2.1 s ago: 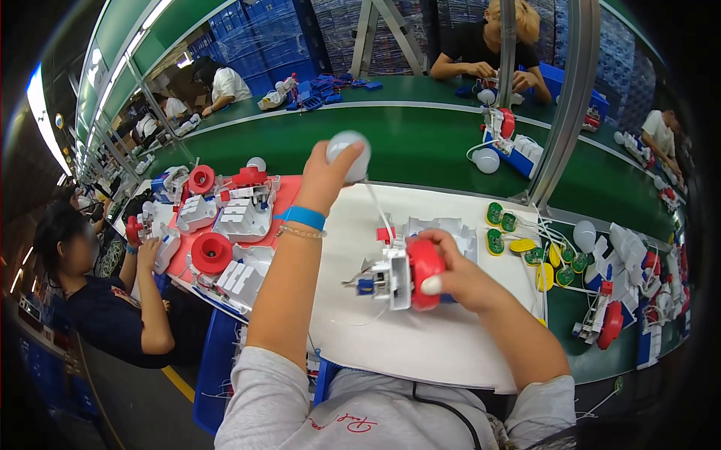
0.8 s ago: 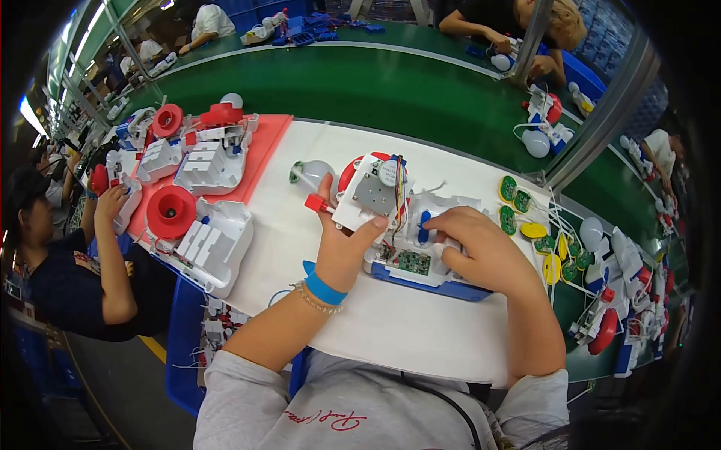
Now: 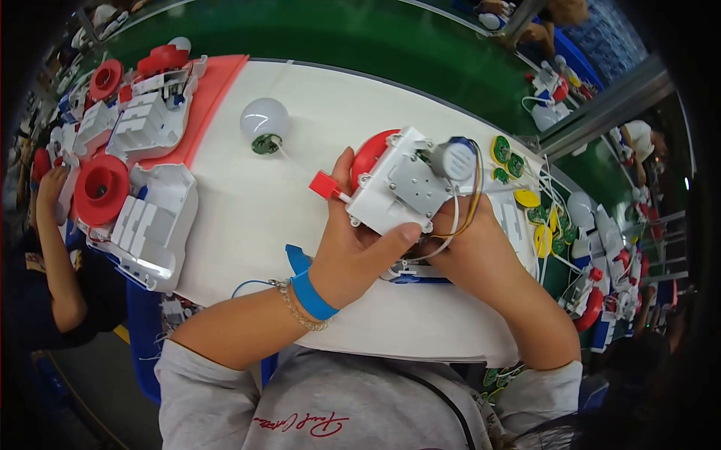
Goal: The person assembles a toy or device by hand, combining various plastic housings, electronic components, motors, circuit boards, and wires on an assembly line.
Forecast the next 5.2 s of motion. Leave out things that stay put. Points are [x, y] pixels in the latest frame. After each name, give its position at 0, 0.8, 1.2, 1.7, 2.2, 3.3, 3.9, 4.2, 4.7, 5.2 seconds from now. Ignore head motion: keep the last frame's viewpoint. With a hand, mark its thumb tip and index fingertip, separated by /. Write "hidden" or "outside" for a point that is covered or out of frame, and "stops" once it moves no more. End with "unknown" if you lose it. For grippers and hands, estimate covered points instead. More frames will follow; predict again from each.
white motor gearbox with red wheel: [400, 182] [399, 186] [399, 192] [397, 196] [395, 202] [395, 201] [399, 200] [385, 193] [385, 183] [387, 186]
left hand: [413, 226]/[349, 154] [414, 230]/[360, 154] [411, 237]/[362, 158] [408, 247]/[362, 166] [407, 254]/[369, 170] [407, 257]/[362, 169] [409, 255]/[368, 167] [399, 251]/[351, 164] [391, 234]/[339, 153] [387, 231]/[343, 156]
right hand: [428, 244]/[428, 238] [445, 242]/[434, 229] [452, 248]/[436, 241] [441, 248]/[436, 233] [440, 265]/[439, 259] [438, 253]/[434, 240] [422, 250]/[419, 233] [472, 262]/[469, 250] [512, 215]/[502, 193] [470, 228]/[468, 222]

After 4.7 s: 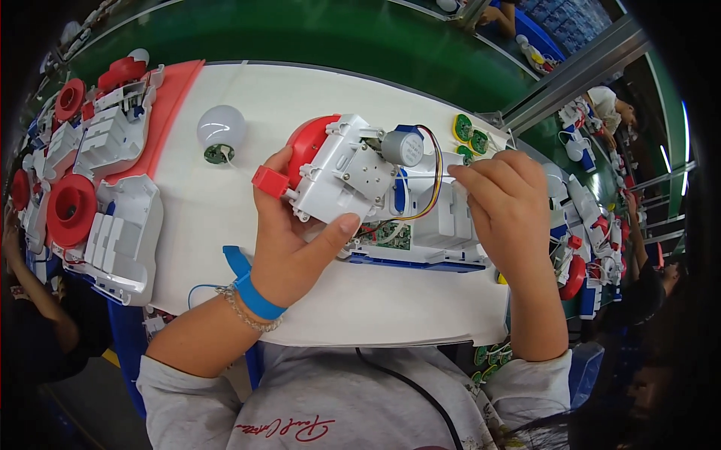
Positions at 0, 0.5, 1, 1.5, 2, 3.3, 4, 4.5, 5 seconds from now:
white motor gearbox with red wheel: [341, 169] [343, 171] [344, 173] [337, 170] [337, 174] [345, 183] [330, 192] stops
left hand: [352, 219]/[293, 144] [347, 216]/[297, 146] [345, 209]/[302, 152] [344, 208]/[300, 155] [334, 206]/[299, 155] [348, 233]/[300, 160] [333, 231]/[280, 162] [336, 235]/[283, 164] [340, 239]/[285, 166]
right hand: [477, 189]/[463, 167] [435, 206]/[432, 201] [398, 236]/[385, 228] [407, 222]/[389, 208] [410, 223]/[397, 214] [411, 219]/[399, 206] [403, 229]/[390, 215] [416, 227]/[409, 216] [400, 210]/[389, 200]

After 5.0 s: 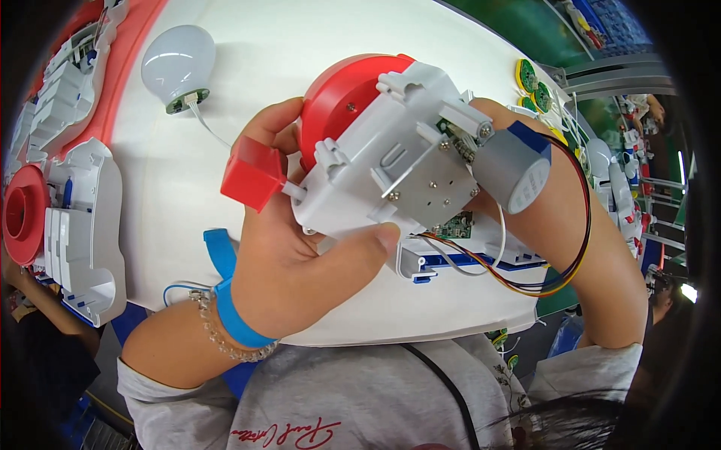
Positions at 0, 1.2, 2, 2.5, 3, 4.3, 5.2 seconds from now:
white motor gearbox with red wheel: [385, 152] [658, 247] [660, 267] [614, 281] [617, 207] [431, 253] [356, 197]
yellow disc with circuit board and wire: hidden [584, 166] [578, 163] [564, 78] [575, 138] hidden hidden
yellow disc with wire: hidden [557, 255] [534, 265] stops
left hand: [396, 232]/[298, 97] [325, 192]/[250, 84] [329, 182]/[261, 83] [347, 185]/[277, 81] [339, 179]/[270, 82] [366, 180]/[291, 72] [382, 203]/[302, 74]
right hand: [460, 172]/[446, 154] [579, 229]/[580, 219] [600, 226]/[603, 215] [655, 155]/[652, 140] [663, 139]/[660, 106] [491, 206]/[485, 200] [489, 204]/[487, 202]

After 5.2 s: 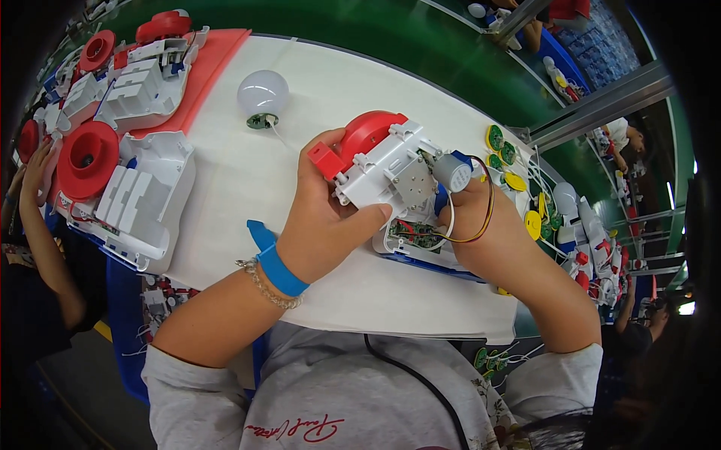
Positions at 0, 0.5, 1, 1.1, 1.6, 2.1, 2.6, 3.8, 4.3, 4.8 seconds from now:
white motor gearbox with red wheel: [385, 166] [391, 166] [444, 195] [449, 194] [442, 2] outside [603, 92] stops
white and blue housing with circuit board: [428, 236] [428, 236] [448, 241] [443, 234] [440, 42] [426, 4] [482, 31] stops
white wired light bulb: [263, 97] [263, 97] [263, 97] [263, 97] [312, 50] outside hidden [452, 37] stops
white motor gearbox with red wheel: [88, 160] [88, 160] [88, 160] [88, 160] [88, 160] [88, 160] [130, 207] [407, 191] [438, 199] [471, 206]
white and blue housing with circuit board: [141, 200] [141, 200] [141, 200] [141, 200] [141, 200] [141, 200] [172, 215] [436, 171] [494, 163] [494, 163]
left hand: [386, 210]/[346, 131] [388, 212]/[349, 129] [431, 218]/[434, 143] [442, 190]/[442, 128] [388, 158]/[391, 116] [413, 246]/[420, 234] [412, 325]/[427, 308] [355, 285]/[353, 242] [434, 305]/[435, 265] [405, 251]/[411, 129]
right hand: [460, 230]/[459, 228] [454, 232]/[450, 226] [470, 293]/[479, 267] [470, 287]/[475, 267] [463, 92]/[470, 77] [397, 17]/[399, 3] [234, 263]/[199, 232] [494, 192]/[485, 176] [441, 246]/[442, 173] [494, 235]/[507, 167]

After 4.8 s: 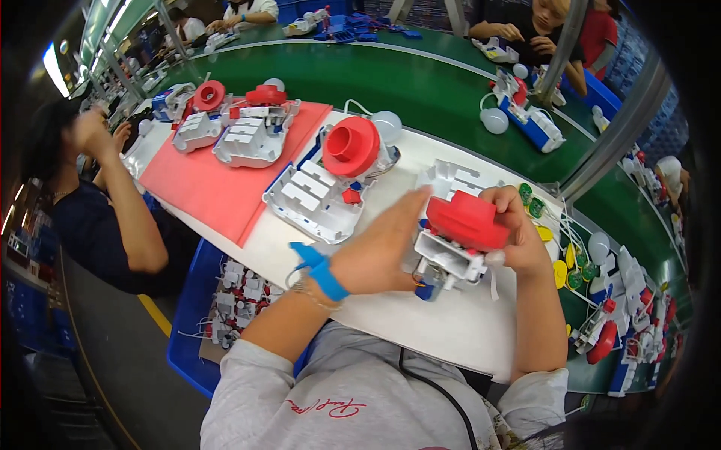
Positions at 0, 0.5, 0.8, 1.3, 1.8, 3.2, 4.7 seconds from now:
white motor gearbox with red wheel: [460, 236] [455, 195] [470, 200] [498, 201] [522, 203] [375, 209] [357, 251]
white and blue housing with circuit board: [456, 197] [456, 197] [453, 248] [446, 252] [450, 225] [446, 240] [436, 236]
left hand: [421, 276]/[422, 185] [460, 239]/[431, 163] [461, 243]/[445, 158] [498, 241]/[477, 154] [477, 270]/[502, 172] [405, 244]/[344, 188] [382, 287]/[314, 233]
right hand: [489, 265]/[499, 209] [438, 336]/[419, 307] [423, 317]/[419, 278] [496, 268]/[513, 228] [493, 233]/[493, 210] [458, 273]/[454, 253] [432, 267]/[412, 248]

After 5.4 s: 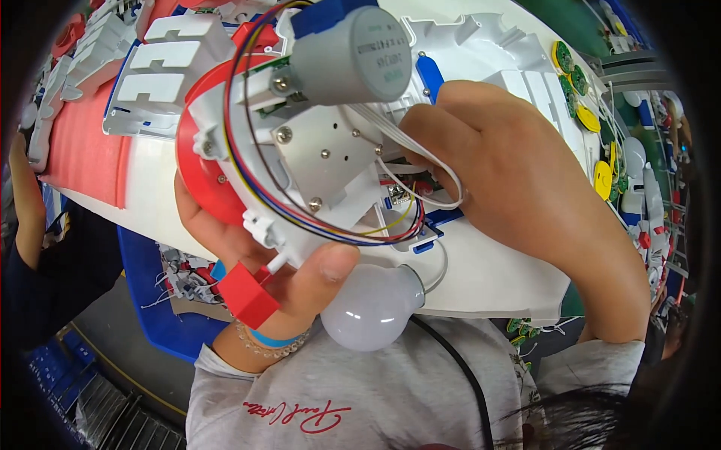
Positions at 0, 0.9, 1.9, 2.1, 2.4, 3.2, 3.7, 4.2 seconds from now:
left hand: [359, 249]/[193, 138] [355, 240]/[198, 146] [359, 215]/[209, 134] [363, 214]/[211, 132] [371, 221]/[217, 135] [376, 242]/[216, 133] [370, 239]/[215, 134] [374, 248]/[222, 130]
right hand: [447, 165]/[417, 130] [459, 163]/[441, 150] [555, 185]/[540, 139] [517, 186]/[498, 156] [485, 163]/[484, 157] [466, 151]/[451, 143] [472, 155]/[453, 144] [476, 161]/[471, 151]

